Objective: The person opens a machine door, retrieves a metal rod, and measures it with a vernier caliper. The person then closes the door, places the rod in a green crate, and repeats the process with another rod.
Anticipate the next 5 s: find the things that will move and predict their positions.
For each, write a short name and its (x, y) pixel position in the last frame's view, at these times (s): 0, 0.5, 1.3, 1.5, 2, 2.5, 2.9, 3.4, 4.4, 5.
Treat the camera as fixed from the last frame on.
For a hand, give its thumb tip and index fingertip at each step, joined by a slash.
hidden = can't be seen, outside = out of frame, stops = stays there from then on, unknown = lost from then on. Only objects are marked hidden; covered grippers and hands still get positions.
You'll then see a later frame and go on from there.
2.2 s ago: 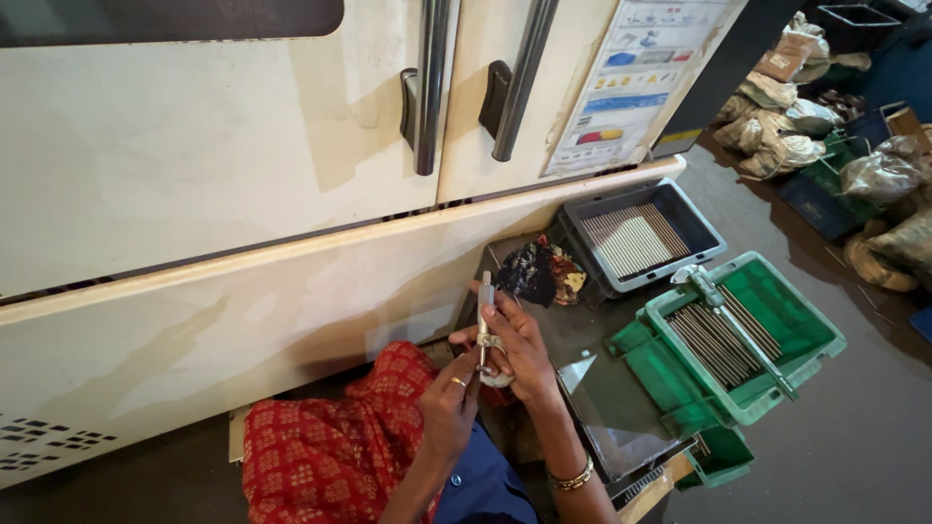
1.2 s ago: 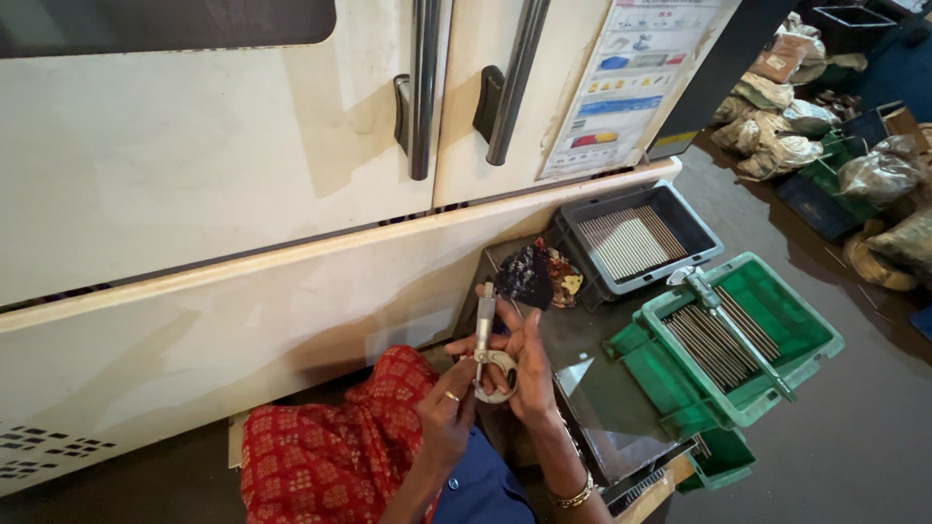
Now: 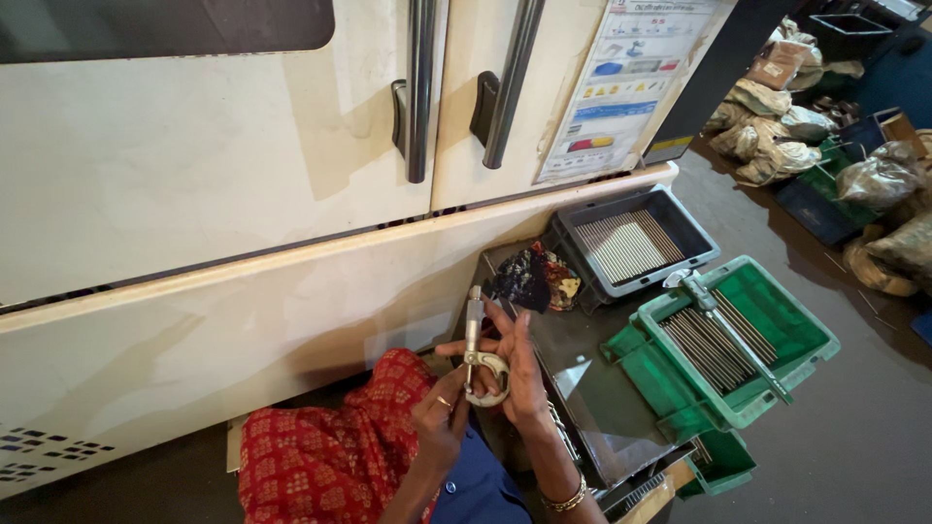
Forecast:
silver micrometer: (478, 355) (473, 354) (475, 353) (477, 354) (484, 349) (560, 326) (563, 328) (568, 330) (568, 339) (561, 345)
thin steel rod: (467, 389) (465, 388) (469, 385) (470, 388) (472, 383) (356, 306) (374, 26) (418, 63) (267, 94) outside
cream sliding machine door with window and handle: (226, 143) (226, 143) (226, 143) (226, 143) (226, 143) (226, 143) (315, 49) (300, 23) (224, 19) outside
left hand: (467, 388)/(467, 363) (463, 387)/(465, 362) (467, 389)/(467, 365) (467, 389)/(467, 366) (465, 381)/(467, 358) (376, 292)/(385, 286) (390, 8)/(415, 8) outside/(452, 52) (230, 15)/(317, 80) outside
right hand: (531, 314)/(475, 294) (525, 315)/(473, 294) (502, 315)/(469, 302) (478, 326)/(466, 315) (494, 319)/(471, 305) (556, 341)/(561, 323) (556, 336)/(568, 334) (561, 330)/(579, 331) (564, 346)/(579, 347) (451, 304)/(447, 296)

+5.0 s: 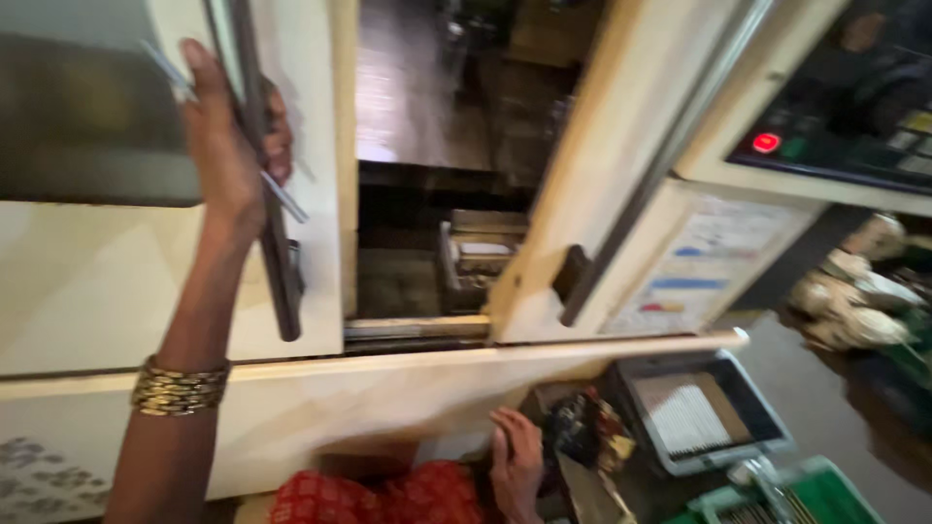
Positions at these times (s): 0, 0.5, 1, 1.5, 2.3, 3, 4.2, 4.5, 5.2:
thin steel rod: (226, 134) (150, 132) (113, 133) (106, 135) (112, 135) (117, 134) (110, 132) (92, 142) (251, 212)
thin steel rod: hidden hidden (341, 104) (349, 121) (339, 100) (334, 96) (327, 88) (327, 88) hidden
cream sliding machine door with window and handle: (153, 211) (2, 175) outside outside outside outside outside (58, 171) (227, 223)
left hand: (184, 57)/(272, 120) (101, 50)/(180, 122) (70, 53)/(129, 120) (63, 55)/(119, 119) (71, 58)/(123, 125) (76, 56)/(131, 121) (62, 52)/(127, 115) (73, 103)/(131, 153) (194, 159)/(243, 187)
right hand: (503, 426)/(499, 415) (365, 130)/(357, 136) (347, 103)/(348, 107) (358, 128)/(362, 122) (356, 112)/(353, 102) (359, 106)/(365, 97) (339, 148)/(358, 103) (375, 223)/(373, 198) (715, 192)/(742, 180)

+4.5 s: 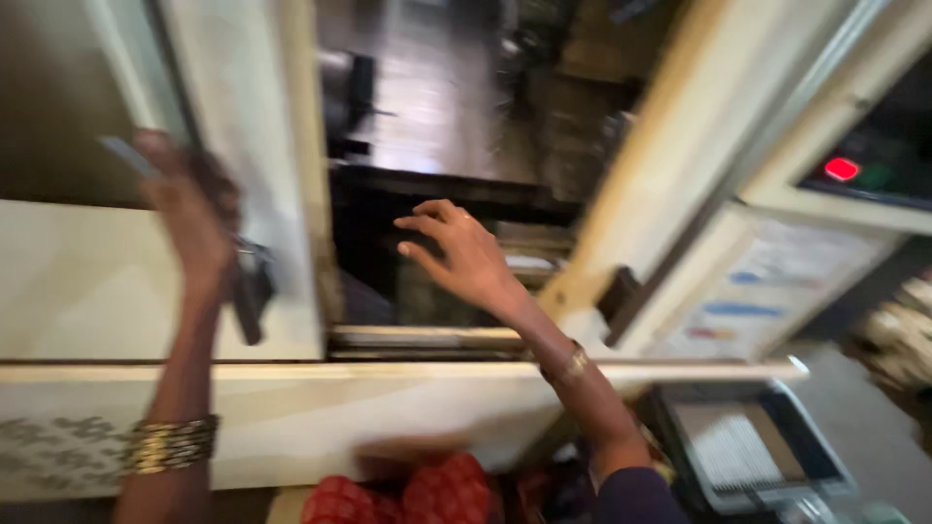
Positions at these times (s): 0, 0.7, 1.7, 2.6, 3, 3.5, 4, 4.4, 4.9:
thin steel rod: (163, 182) (302, 244) (550, 276) (550, 274) (561, 276) (569, 288) (561, 287) (560, 292) (534, 320)
cream sliding machine door with window and handle: (131, 204) (273, 248) (452, 235) (456, 223) (464, 227) (469, 240) (472, 237) (481, 234) (460, 294)
left hand: (149, 148)/(197, 190) (252, 195)/(296, 219) (551, 234)/(567, 244) (561, 233)/(569, 247) (573, 234)/(576, 250) (578, 245)/(580, 261) (572, 248)/(570, 254) (573, 254)/(569, 261) (558, 317)/(546, 285)
right hand: (419, 253)/(417, 228) (779, 229)/(810, 217) outside (611, 401)/(615, 414) (608, 403)/(614, 419) (600, 419)/(622, 398) (656, 516)/(665, 508) (659, 518)/outside outside

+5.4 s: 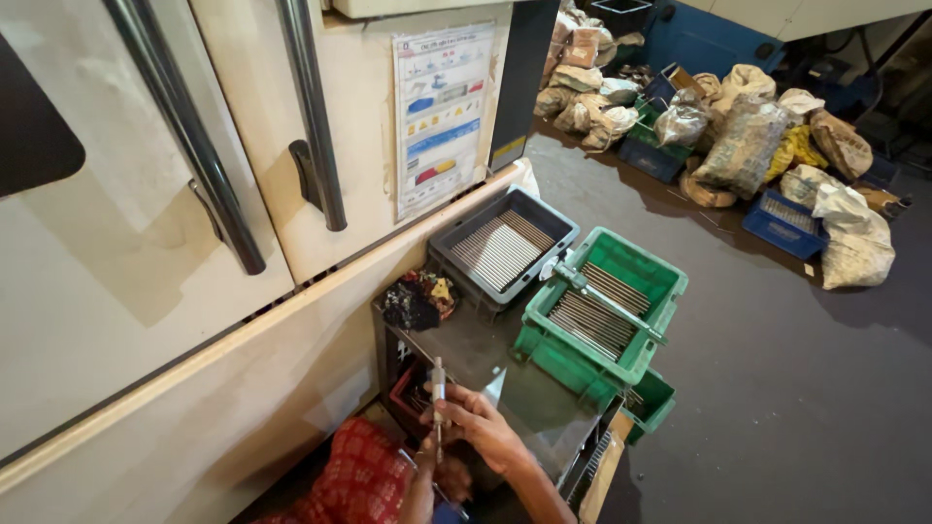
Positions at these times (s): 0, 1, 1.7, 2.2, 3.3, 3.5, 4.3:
silver micrometer: (440, 405) (461, 408) (450, 419) stops
thin steel rod: (434, 485) (438, 451) (445, 450) stops
left hand: (425, 441)/(449, 443) (433, 448)/(435, 430) (439, 456)/(449, 430) (445, 458)/(455, 434) (453, 456)/(457, 436) stops
right hand: (443, 401)/(428, 389) (466, 381)/(442, 373) (454, 386)/(428, 380) (453, 388)/(433, 377) stops

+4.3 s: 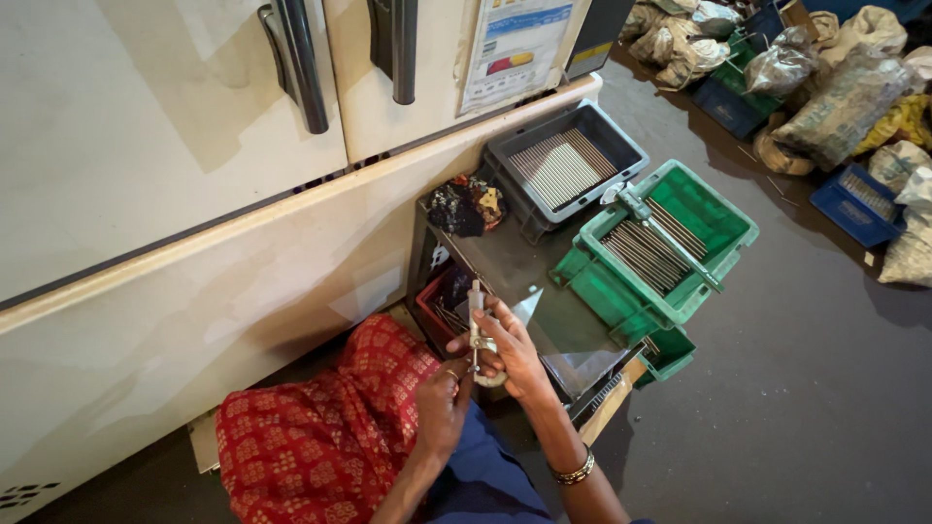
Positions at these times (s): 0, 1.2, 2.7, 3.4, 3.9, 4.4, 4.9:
silver micrometer: (481, 342) (520, 305) (592, 239) (593, 238) (594, 242) (588, 249) (582, 267)
thin steel rod: (472, 368) (504, 337) (557, 273) (563, 276) (563, 279) (558, 285) (545, 307)
left hand: (473, 374)/(480, 362) (499, 339)/(505, 316) (554, 271)/(571, 249) (560, 276)/(575, 254) (560, 279)/(574, 259) (557, 284)/(570, 265) (548, 299)/(558, 283)
right hand: (483, 309)/(469, 300) (533, 268)/(512, 244) (620, 205)/(600, 175) (618, 200)/(595, 177) (618, 203)/(594, 183) (625, 211)/(594, 187) (658, 235)/(594, 205)

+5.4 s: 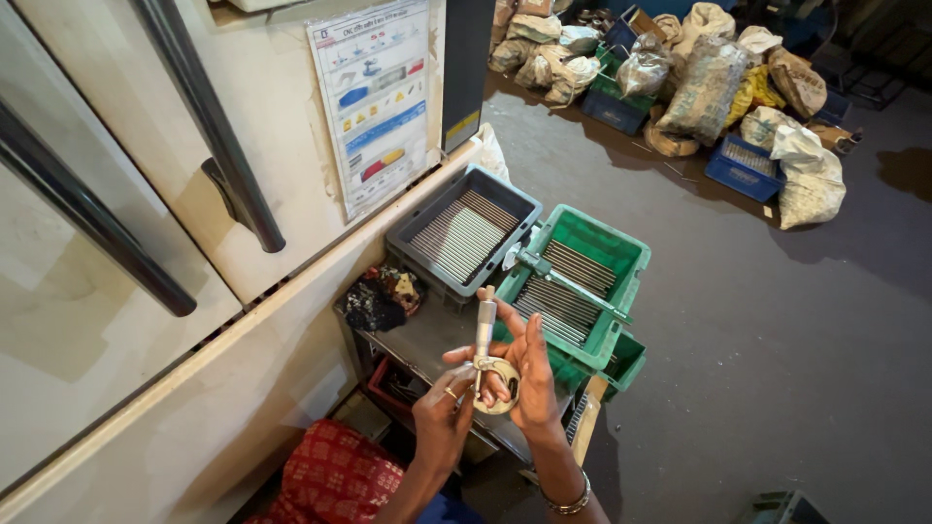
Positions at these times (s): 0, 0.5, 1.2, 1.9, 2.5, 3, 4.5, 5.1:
silver micrometer: (488, 361) (487, 361) (483, 357) (480, 361) (477, 363) (477, 362) (466, 365) (473, 376)
left hand: (474, 387)/(478, 369) (475, 389)/(480, 369) (476, 389)/(481, 363) (472, 395)/(475, 368) (471, 397)/(474, 372) (468, 399)/(472, 372) (457, 399)/(461, 375) (457, 407)/(464, 386)
right hand: (543, 317)/(485, 294) (520, 319)/(482, 295) (492, 319)/(470, 292) (490, 324)/(468, 302) (520, 324)/(477, 296) (516, 321)/(474, 298) (472, 326)/(455, 311) (468, 341)/(457, 329)

